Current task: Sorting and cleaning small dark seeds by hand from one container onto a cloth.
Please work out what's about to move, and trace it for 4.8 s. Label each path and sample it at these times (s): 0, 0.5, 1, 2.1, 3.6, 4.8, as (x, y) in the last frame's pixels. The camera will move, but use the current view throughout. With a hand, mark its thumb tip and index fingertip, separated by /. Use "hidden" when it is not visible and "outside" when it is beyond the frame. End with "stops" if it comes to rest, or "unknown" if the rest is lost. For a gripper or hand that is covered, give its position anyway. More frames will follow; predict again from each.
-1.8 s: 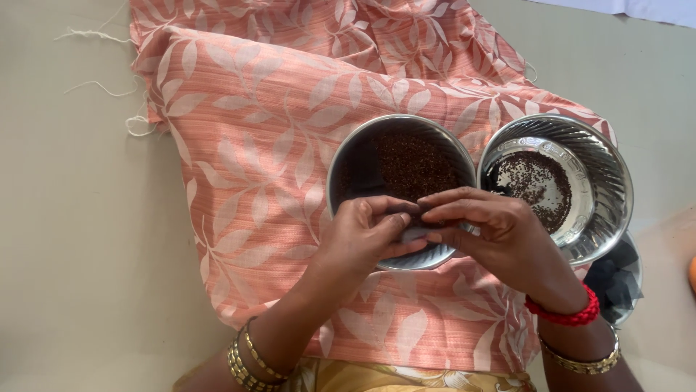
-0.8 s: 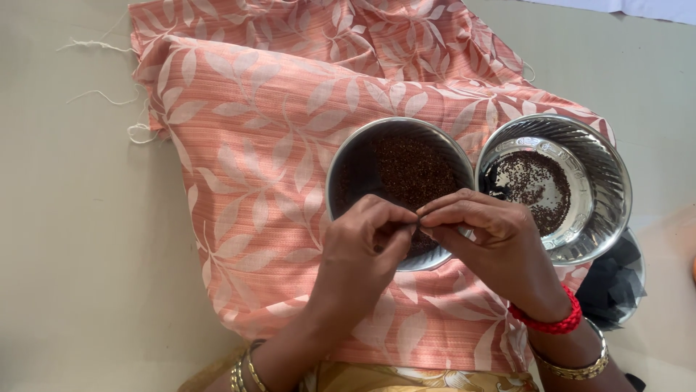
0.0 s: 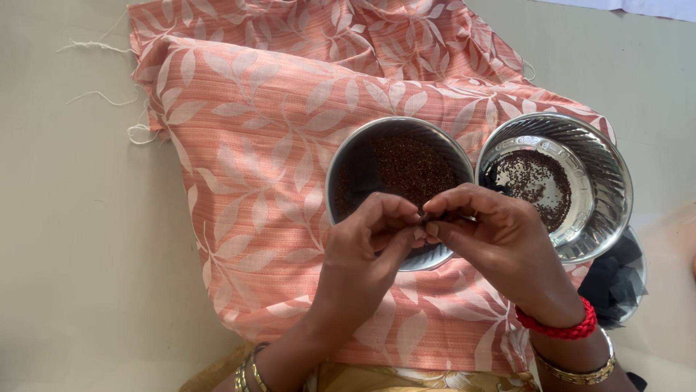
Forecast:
left hand: (417, 234)/(415, 214) (417, 235)/(412, 215) (420, 232)/(422, 206) (423, 240)/(425, 231) (421, 240)/(409, 222) (420, 250)/(411, 233)
right hand: (439, 231)/(431, 211) (434, 238)/(420, 221) (439, 232)/(431, 224) (442, 228)/(435, 224) (437, 245)/(425, 215) (429, 235)/(421, 208)

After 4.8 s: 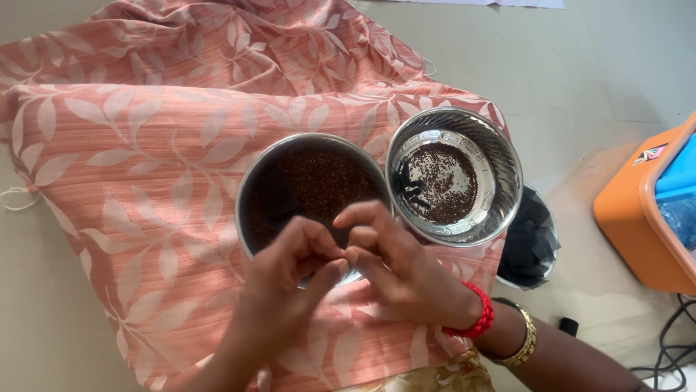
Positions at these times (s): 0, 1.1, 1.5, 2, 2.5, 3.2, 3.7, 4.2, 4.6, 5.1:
small black fabric piece: hidden hidden (315, 241) (329, 230) (318, 217) (322, 239) (324, 245) (322, 247) stops
left hand: (345, 271)/(334, 255) (353, 268)/(352, 240) (283, 230)/(282, 210) (308, 228)/(298, 206) (298, 223)/(309, 215) (311, 228)/(325, 223) (315, 232)/(328, 222) (313, 232)/(326, 222) (301, 236)/(314, 225) (307, 241)/(318, 230)
right hand: (351, 255)/(341, 228) (408, 230)/(399, 201) (343, 250)/(335, 222) (344, 225)/(337, 216) (341, 205)/(334, 184) (345, 235)/(333, 224) (347, 237)/(327, 225) (353, 230)/(336, 218) (338, 274)/(318, 240) (338, 251)/(327, 240)

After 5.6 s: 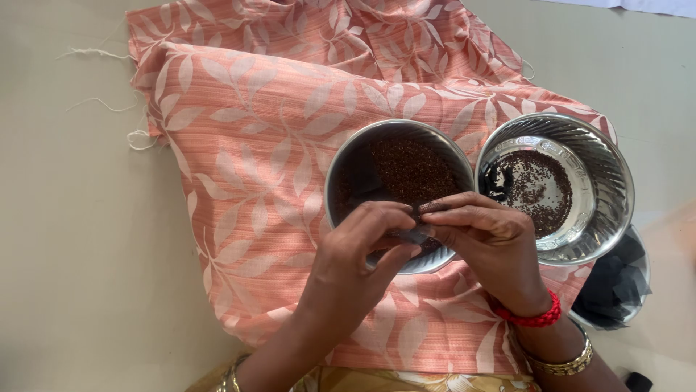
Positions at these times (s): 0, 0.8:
left hand: (415, 249)/(407, 221) (413, 233)/(409, 226)
right hand: (434, 232)/(427, 218) (426, 245)/(422, 234)

